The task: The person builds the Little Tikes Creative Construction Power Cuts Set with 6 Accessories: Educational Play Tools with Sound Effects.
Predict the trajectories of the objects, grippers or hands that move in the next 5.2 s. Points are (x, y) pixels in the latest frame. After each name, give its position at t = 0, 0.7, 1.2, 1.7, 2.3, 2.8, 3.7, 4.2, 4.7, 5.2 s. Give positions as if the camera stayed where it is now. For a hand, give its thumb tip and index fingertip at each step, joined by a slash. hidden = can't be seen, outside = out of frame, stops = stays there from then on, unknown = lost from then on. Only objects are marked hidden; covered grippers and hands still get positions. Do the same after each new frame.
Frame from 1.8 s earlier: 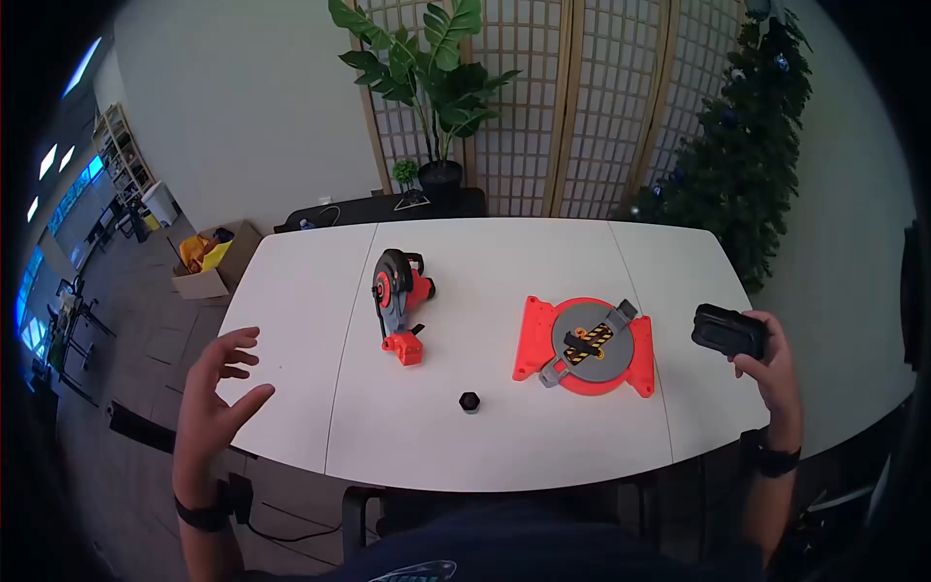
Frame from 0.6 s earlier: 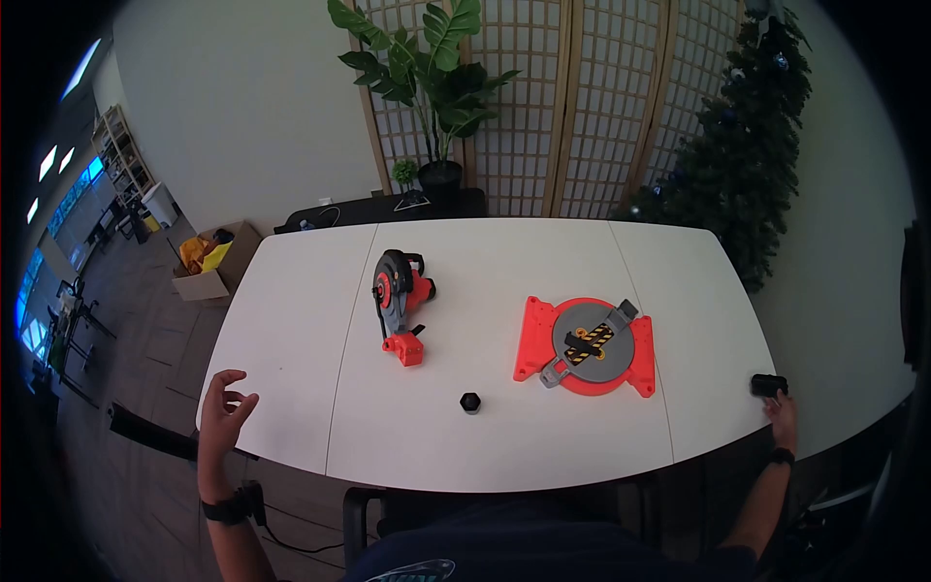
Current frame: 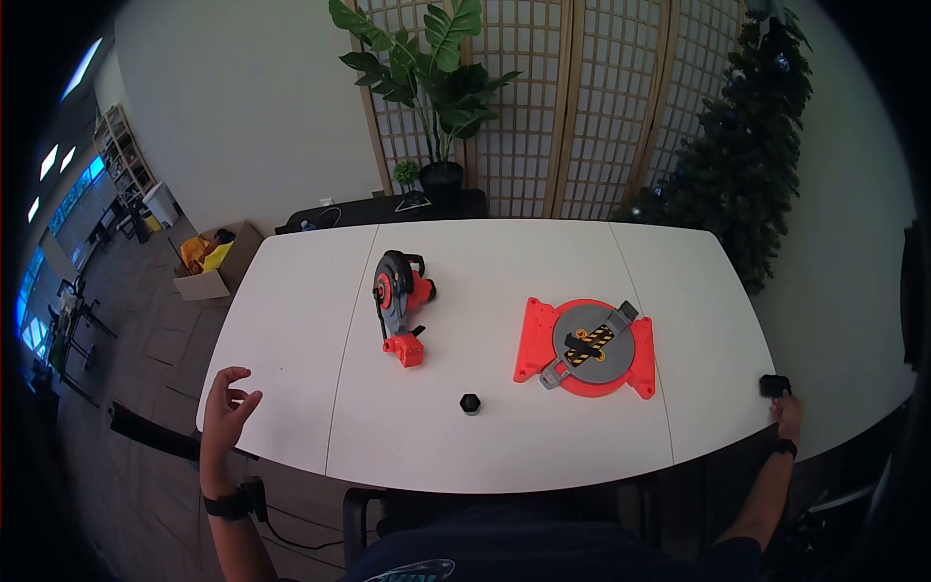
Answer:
red toy saw base with gray turntable: (589, 346) (589, 346) (589, 346) (589, 346) (589, 346) (590, 344) (569, 340) (536, 346) (521, 345) (525, 346)
black hex-head toy bolt: (470, 403) (470, 403) (470, 403) (470, 403) (470, 403) (470, 403) (470, 376) (466, 343) (469, 334) (504, 331)
black plastic fence piece: (582, 346) (582, 346) (582, 346) (582, 346) (582, 346) (582, 346) (563, 342) (528, 348) (512, 348) (518, 350)
left hand: (258, 393)/(244, 369) (278, 378)/(265, 353) (317, 363)/(306, 336) (380, 360)/(371, 329) (448, 392)/(451, 357) (462, 408)/(485, 386) (467, 385)/(476, 361) (476, 349)/(470, 321) (481, 337)/(472, 309) (509, 348)/(501, 292)
right hand: (786, 384)/(783, 390) (752, 335)/(761, 325) (658, 369)/(672, 318) (618, 334)/(627, 296) (616, 325)/(613, 304) (622, 334)/(612, 309) (603, 325)/(593, 304) (567, 326)/(557, 305) (553, 327)/(545, 303) (516, 360)/(507, 305)

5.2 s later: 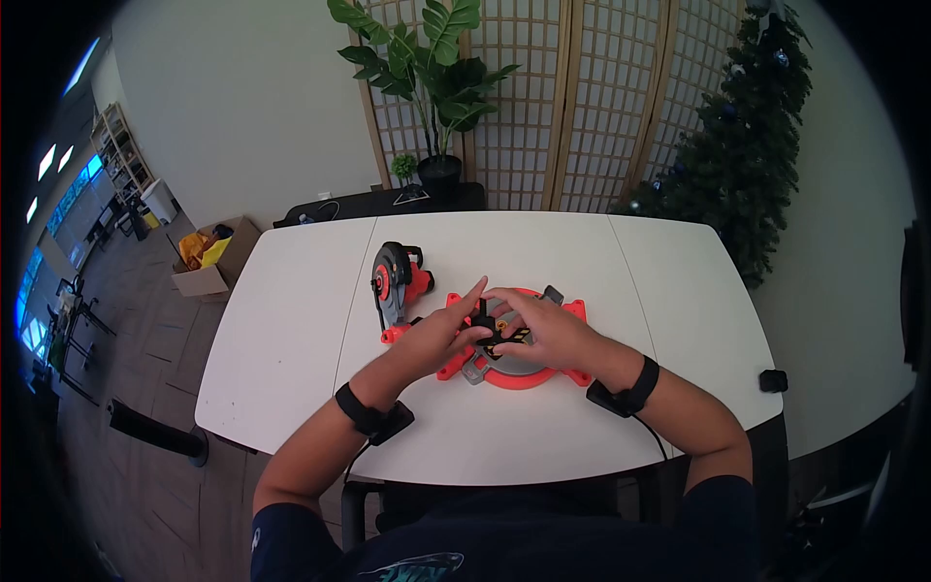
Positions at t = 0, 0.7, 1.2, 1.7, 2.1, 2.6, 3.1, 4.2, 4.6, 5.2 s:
black hex-head toy bolt: (483, 319) (555, 272) (597, 286) (594, 296) stops
black plastic fence piece: (502, 340) (502, 340) (498, 338) (482, 342) (500, 342) (569, 324) (605, 338) hidden hidden hidden
left hand: (491, 336)/(484, 281) (481, 357)/(488, 318) (472, 358)/(484, 319) (480, 349)/(486, 333) (485, 352)/(487, 331) (471, 342)/(471, 313) (446, 350)/(449, 318) (450, 373)/(456, 298) stops
right hand: (497, 349)/(488, 293) (556, 283)/(559, 252) (597, 295)/(599, 276) (583, 293)/(590, 273) (521, 352)/(512, 329) (573, 323)/(567, 318) (612, 333)/(608, 328) (549, 350)/(554, 290) (529, 311)/(550, 301) (529, 308)/(544, 293)

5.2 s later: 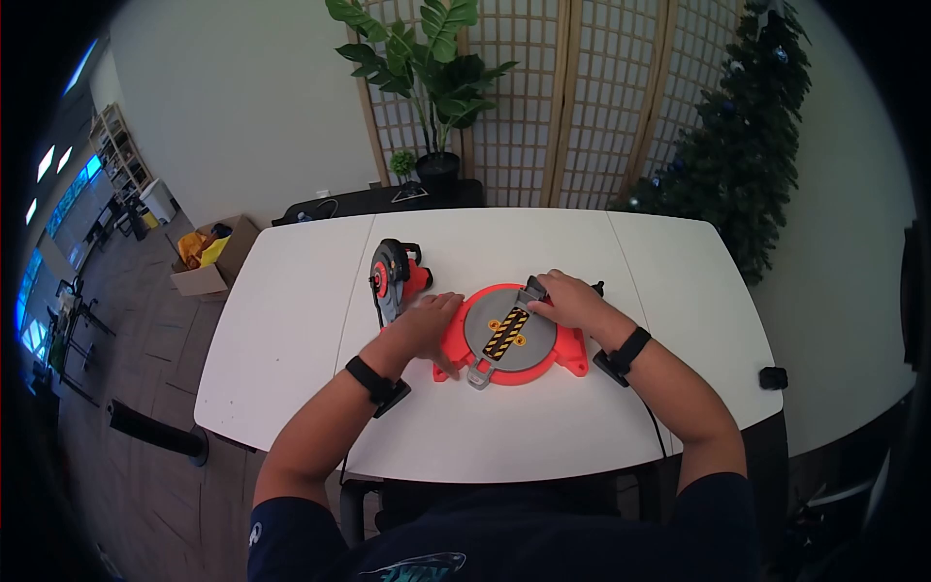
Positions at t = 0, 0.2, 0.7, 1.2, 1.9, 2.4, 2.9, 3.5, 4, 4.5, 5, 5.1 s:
right hand: (530, 303)/(544, 288) (527, 300)/(538, 284) (520, 297)/(521, 272) (513, 295)/(508, 268) (515, 306)/(511, 260) (549, 360)/(530, 295) (550, 361)/(535, 296) (552, 364)/(535, 296) (551, 364)/(534, 296) (556, 355)/(539, 298) (585, 330)/(586, 313) (591, 337)/(594, 319)

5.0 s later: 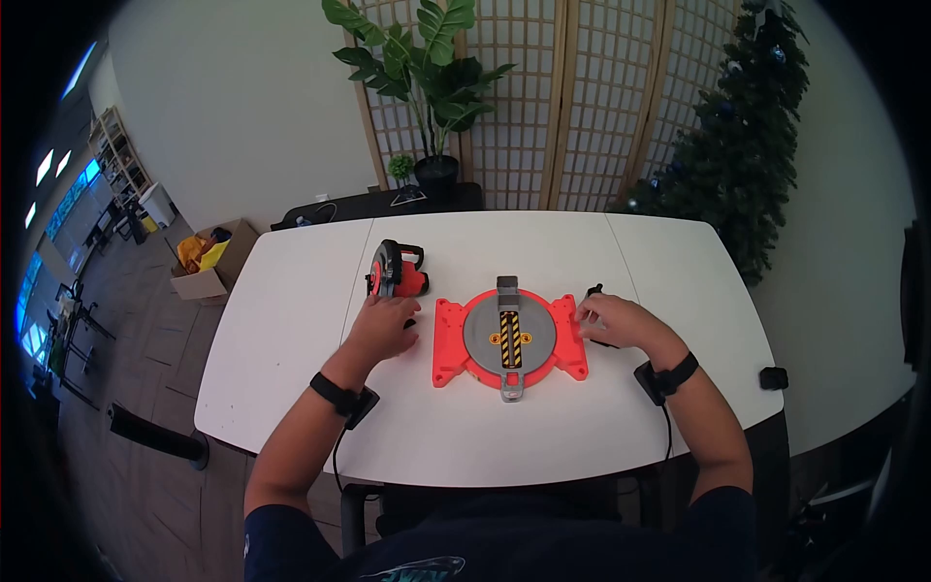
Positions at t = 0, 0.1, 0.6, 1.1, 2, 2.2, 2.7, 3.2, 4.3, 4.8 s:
black plastic fence piece: hidden hidden (605, 340) (595, 336) (577, 324) (571, 329) (570, 330) (566, 313) (559, 312) (555, 320)
black plastic fence piece: (410, 323) hidden hidden hidden hidden hidden hidden (419, 358) hidden hidden
left hand: (412, 331)/(414, 308) (407, 333)/(412, 309) (401, 323)/(410, 319) (400, 323)/(409, 321) (406, 329)/(420, 326) (410, 332)/(424, 330) (423, 323)/(426, 312) (424, 328)/(424, 319) (466, 376)/(465, 301) (463, 382)/(464, 307)
right hand: (580, 333)/(582, 316) (587, 340)/(590, 322) (611, 348)/(606, 328) (599, 340)/(601, 331) (576, 317)/(576, 313) (571, 323)/(570, 320) (570, 326)/(570, 324) (572, 311)/(572, 308) (568, 312)/(569, 307) (568, 320)/(569, 317)

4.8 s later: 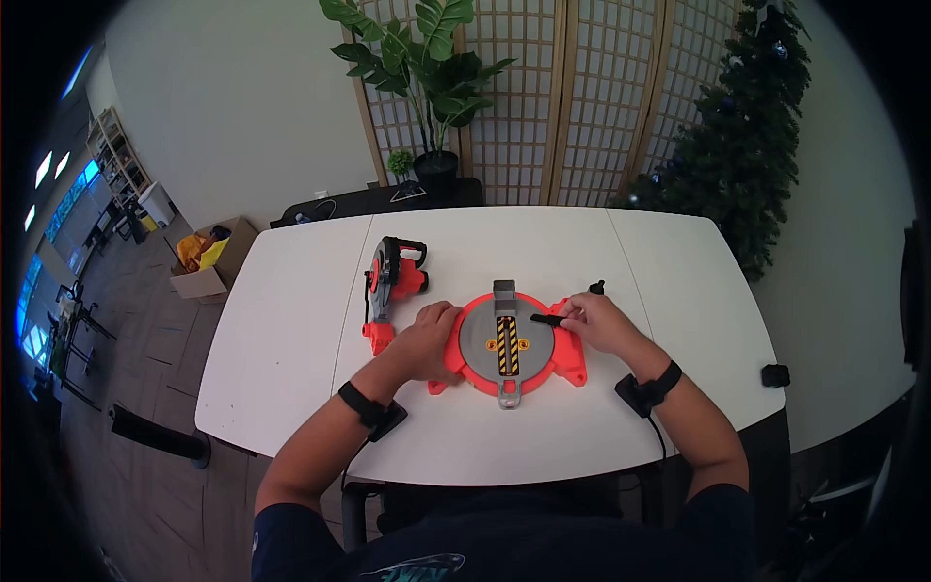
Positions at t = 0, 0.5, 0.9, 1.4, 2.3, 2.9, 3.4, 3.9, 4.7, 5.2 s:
black plastic fence piece: hidden hidden hidden hidden hidden (424, 332) (426, 333) (430, 310) (467, 318) (471, 320)

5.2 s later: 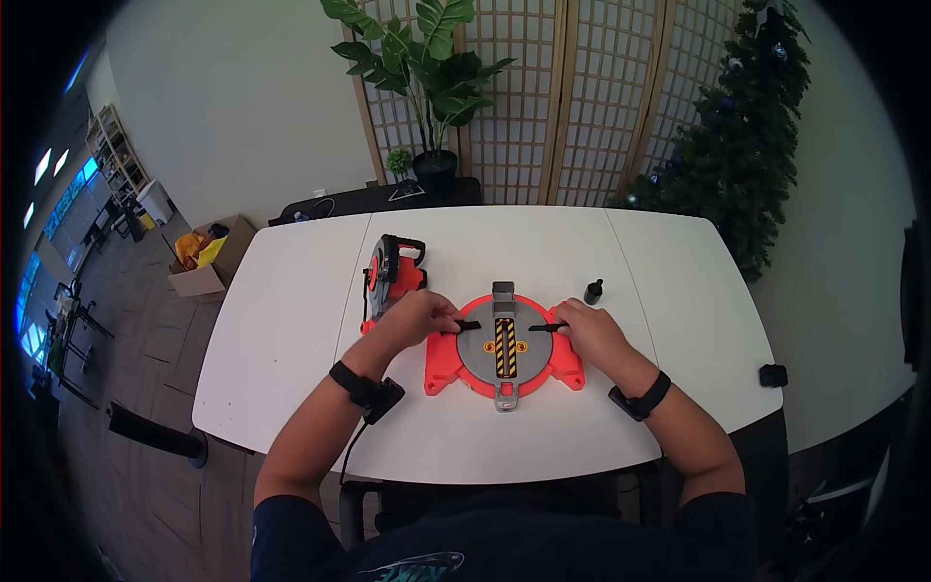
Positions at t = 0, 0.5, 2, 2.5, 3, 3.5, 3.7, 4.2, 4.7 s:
left hand: (454, 325)/(455, 316) (454, 326)/(444, 320) (454, 335)/(443, 321) (454, 334)/(444, 322) (457, 340)/(451, 322) (463, 372)/(461, 310) (463, 373)/(461, 311) unknown
right hand: (563, 323)/(560, 318) (562, 323)/(559, 318) (562, 325)/(560, 317) (563, 324)/(560, 318) (561, 325)/(559, 318) (545, 358)/(552, 315) (547, 370)/(548, 315) stops

